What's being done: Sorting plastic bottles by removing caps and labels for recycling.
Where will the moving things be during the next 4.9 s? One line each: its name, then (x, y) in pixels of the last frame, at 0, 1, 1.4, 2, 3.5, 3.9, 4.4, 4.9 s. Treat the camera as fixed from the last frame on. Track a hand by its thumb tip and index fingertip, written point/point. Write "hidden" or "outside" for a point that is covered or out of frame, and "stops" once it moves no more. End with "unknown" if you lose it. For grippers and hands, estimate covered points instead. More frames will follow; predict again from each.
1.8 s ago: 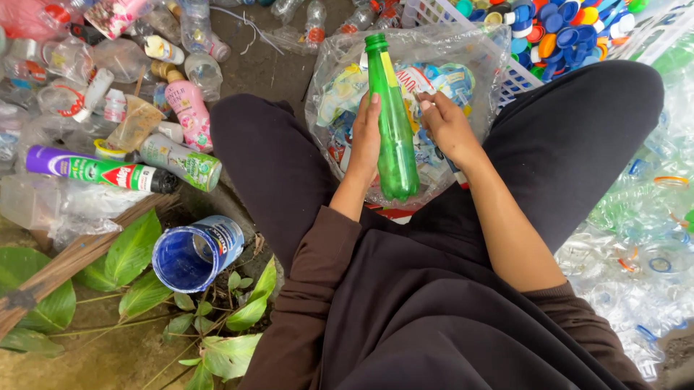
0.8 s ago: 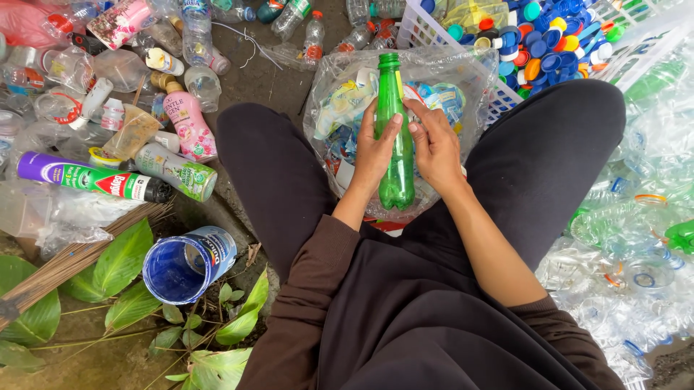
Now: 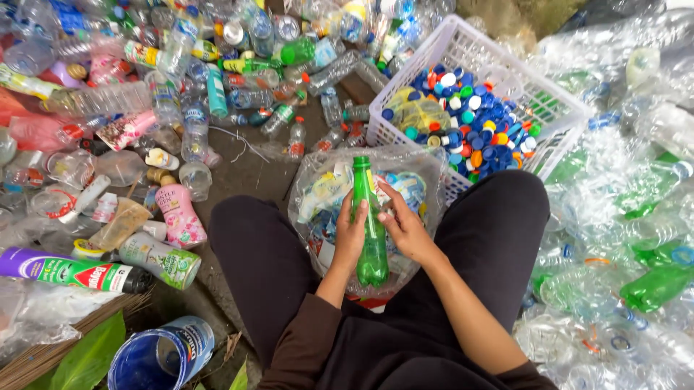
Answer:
green plastic bottle: (369, 223) (364, 211) (374, 218) (362, 221) (364, 212) stops
right hand: (379, 213)/(375, 182) (377, 194)/(370, 175) (392, 184)/(387, 167) (401, 184)/(395, 181) (375, 199)/(367, 178) (375, 192)/(366, 177) (387, 181)/(380, 167) (380, 193)/(369, 170)

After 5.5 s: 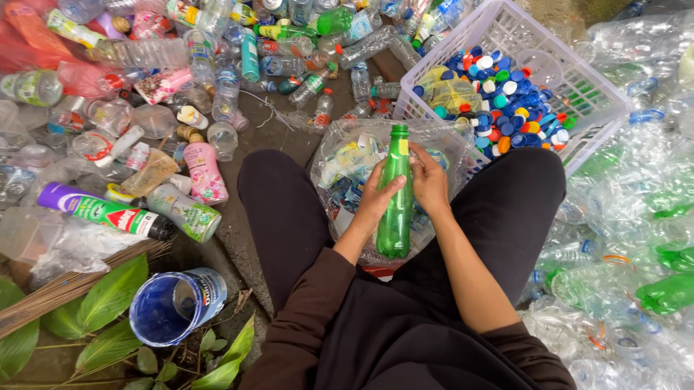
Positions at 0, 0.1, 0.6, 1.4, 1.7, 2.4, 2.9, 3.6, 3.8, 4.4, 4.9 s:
green plastic bottle: (396, 194) (395, 193) (382, 188) (390, 190) (379, 194) (385, 192) stops
left hand: (408, 179)/(394, 156) (402, 178)/(392, 150) (381, 163)/(375, 142) (397, 169)/(378, 147) (394, 175)/(380, 155) (392, 171)/(381, 152) (400, 176)/(384, 152) (385, 170)/(378, 147) (389, 167)/(379, 145) (398, 175)/(381, 152) (401, 174)/(382, 148)
right hand: (411, 157)/(406, 141) (416, 156)/(411, 141) (399, 173)/(394, 146) (404, 158)/(401, 141) (437, 142)/(434, 123) (400, 171)/(395, 146) (406, 169)/(400, 149) (420, 161)/(413, 142) (406, 172)/(403, 144) (417, 158)/(414, 138) (406, 171)/(402, 144)

